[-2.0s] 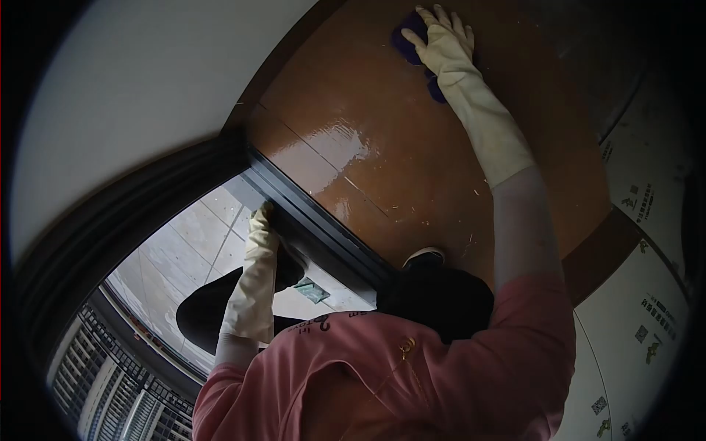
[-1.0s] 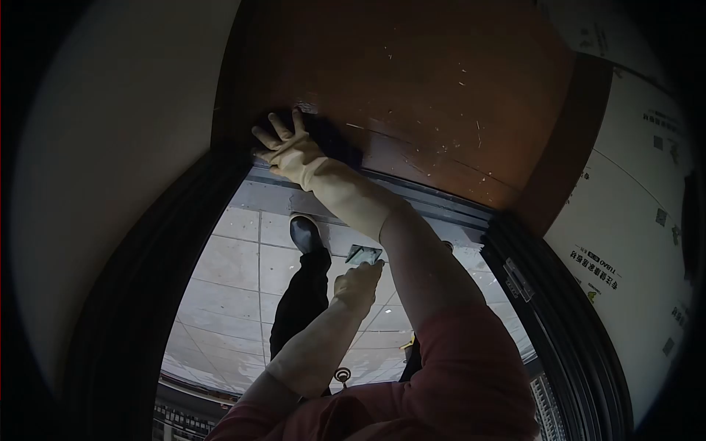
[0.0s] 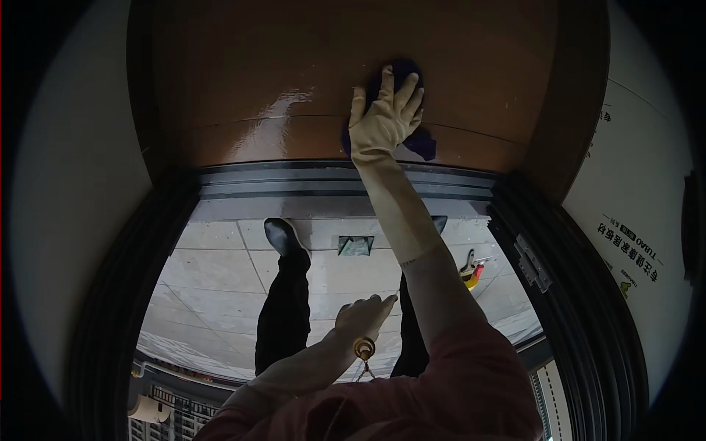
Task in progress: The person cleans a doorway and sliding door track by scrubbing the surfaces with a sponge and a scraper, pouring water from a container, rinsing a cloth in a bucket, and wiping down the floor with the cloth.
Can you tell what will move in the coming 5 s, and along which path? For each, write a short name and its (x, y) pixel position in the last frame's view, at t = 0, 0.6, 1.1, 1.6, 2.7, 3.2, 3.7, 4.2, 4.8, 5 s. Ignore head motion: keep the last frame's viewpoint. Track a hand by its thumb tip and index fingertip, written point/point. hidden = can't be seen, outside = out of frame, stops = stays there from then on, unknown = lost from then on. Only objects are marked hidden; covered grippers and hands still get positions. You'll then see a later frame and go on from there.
purple cloth: (397, 110) (417, 163) (375, 119) (286, 140) (243, 196) (462, 210) (421, 271) (419, 274) (422, 291) (415, 288)
blue and teal sponge: hidden hidden hidden hidden hidden (353, 283) (456, 185) (445, 158) (409, 165) (444, 165)
left hand: (372, 321)/(388, 300) (367, 314)/(382, 286) (374, 324)/(389, 298) (371, 313)/(382, 291) (341, 319)/(359, 299) (338, 294)/(354, 269) (436, 201)/(454, 186) (425, 163)/(432, 155) (401, 167)/(407, 159) (428, 163)/(427, 156)
right hand: (356, 90)/(389, 71) (412, 164)/(408, 148) (339, 114)/(379, 98) (276, 174)/(271, 160) (269, 192)/(258, 171) (456, 206)/(463, 189) (428, 275)/(434, 261) (425, 278)/(432, 265) (424, 293)/(431, 279) (421, 291)/(427, 277)

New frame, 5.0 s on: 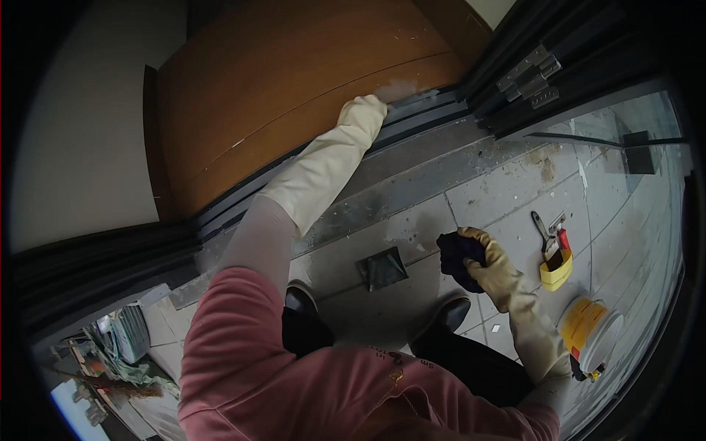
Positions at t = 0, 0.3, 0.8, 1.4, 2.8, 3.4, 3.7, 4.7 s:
purple cloth: (459, 260) (547, 291) (604, 339) (533, 354) (478, 284) stops
blue and teal sponge: (385, 108) (300, 137) (392, 97) (266, 172) (332, 185) (422, 111) (425, 121) (337, 138)
yellow and white bucket: (590, 333) (590, 333) (590, 333) (549, 328) (503, 274) stops
left hand: (368, 114)/(366, 113) (309, 117)/(308, 125) (398, 111)/(395, 101) (278, 179)/(277, 177) (322, 193)/(321, 171) (248, 171)/(247, 157) (245, 180)/(246, 165) (248, 179)/(248, 163)
right hand: (469, 259)/(463, 233) (551, 298)/(560, 279) (601, 327)/(608, 326) (551, 333)/(554, 339) (332, 194)/(343, 175) (373, 130)/(380, 129) (391, 125)/(384, 127) (374, 132)/(378, 128)

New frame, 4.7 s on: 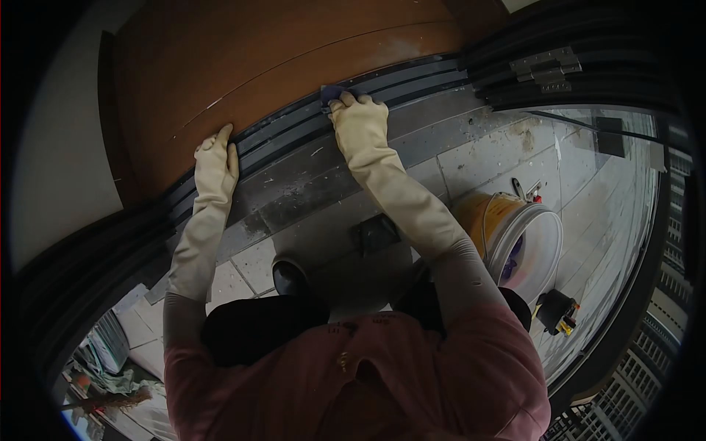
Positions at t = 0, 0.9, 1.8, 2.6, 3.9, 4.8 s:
blue and teal sponge: (333, 96) (375, 65) (352, 83) (286, 109) (371, 65) (391, 57)
right hand: (376, 92)/(379, 88) (367, 80)/(376, 76) (363, 82)/(370, 86) (297, 113)/(306, 112) (368, 73)/(374, 78) (431, 60)/(423, 58)

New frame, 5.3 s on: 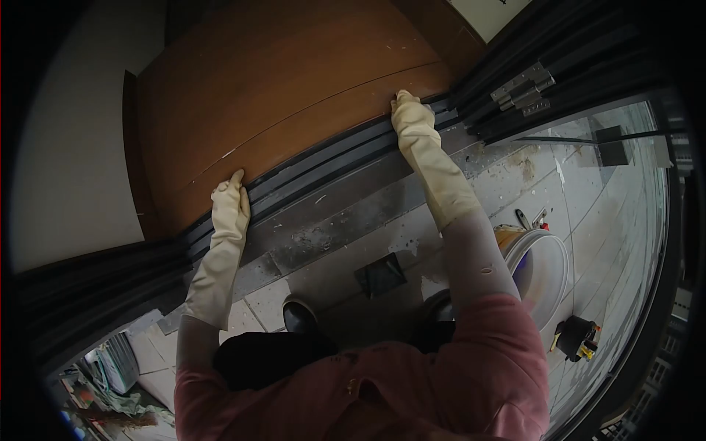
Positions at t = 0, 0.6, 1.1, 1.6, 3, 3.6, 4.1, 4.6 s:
blue and teal sponge: (395, 100) (333, 133) (421, 125) (419, 125) (414, 124) (418, 108) (201, 249) (192, 262)
left hand: (241, 188)/(240, 171) (271, 154)/(274, 140) (378, 109)/(376, 109) (374, 111)/(374, 114) (340, 118)/(338, 115) (317, 285)/(315, 271) (312, 311)/(313, 299) (320, 298)/(324, 281)
right hand: (394, 113)/(393, 114) (335, 144)/(341, 140) (412, 130)/(412, 128) (410, 130)/(417, 123) (410, 122)/(417, 122) (410, 114)/(411, 115) (211, 259)/(204, 249) (198, 269)/(196, 268)

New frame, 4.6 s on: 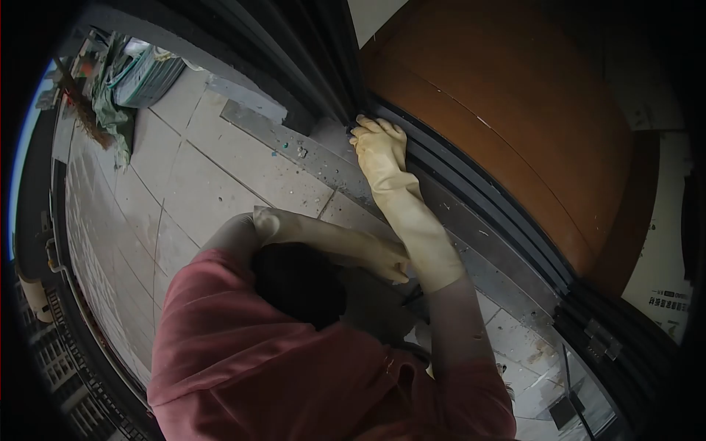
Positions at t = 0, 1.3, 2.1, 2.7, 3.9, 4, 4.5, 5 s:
blue and teal sponge: (360, 126) hidden (458, 231) (472, 425) (468, 438) (478, 440) (291, 211) (296, 213)
red-handled scraper: (494, 393) (494, 393) (494, 393) (494, 393) (545, 405) (551, 383) (373, 190) (357, 158)
left hand: (405, 281)/(415, 271) (378, 290)/(385, 284) (450, 232)/(452, 231) (473, 414)/(477, 417) (464, 423)/(465, 421) (476, 427)/(479, 425) (286, 207)/(281, 207) (290, 210)/(283, 210)
right hand: (356, 137)/(355, 133) (341, 142)/(341, 132) (446, 244)/(456, 231) (433, 429)/(428, 424) (531, 422)/(546, 411) (536, 406)/(559, 388) (357, 206)/(376, 184) (329, 172)/(351, 152)

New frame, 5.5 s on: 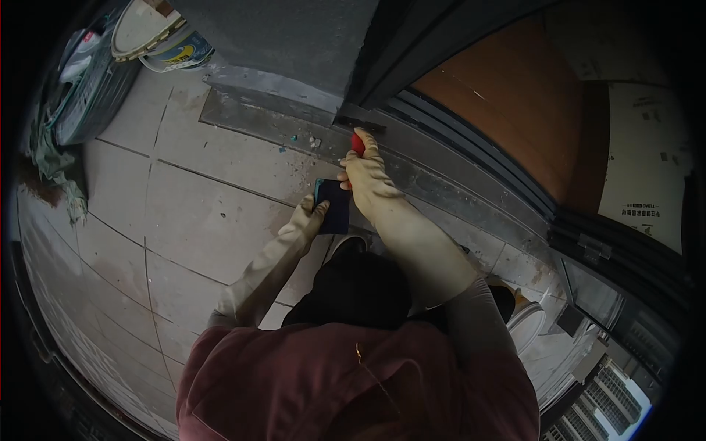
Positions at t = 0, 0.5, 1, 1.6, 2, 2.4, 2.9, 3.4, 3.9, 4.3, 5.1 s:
blue and teal sponge: (332, 206) (343, 210) (392, 136) (535, 229) (521, 217) (540, 232) (490, 195) (484, 247) (522, 285) (513, 287) (538, 173)
red-handled scraper: (359, 139) (391, 150) (488, 237) (489, 320) (486, 336) (465, 311) (445, 289) (422, 306) stops
yellow plastic container: (511, 337) (511, 337) (511, 337) (511, 337) (511, 337) (511, 337) (511, 337) (511, 337) (505, 343) (524, 350) (539, 337)
left hand: (326, 203)/(326, 200) (337, 208)/(335, 206) (394, 154)/(402, 128) (524, 236)/(538, 226) (515, 220)/(531, 218) (529, 232)/(541, 228) (491, 193)/(490, 187) (495, 243)/(488, 230) (529, 283)/(525, 276) (520, 285)/(516, 279) (536, 173)/(544, 169)
right hand: (350, 156)/(360, 134) (390, 167)/(394, 147) (500, 260)/(503, 238) (524, 340)/(531, 320) (527, 355)/(533, 340) (488, 326)/(496, 316) (503, 334)/(513, 317) (526, 361)/(527, 359) (494, 344)/(492, 346) (523, 362)/(520, 361) (521, 351)/(522, 352)

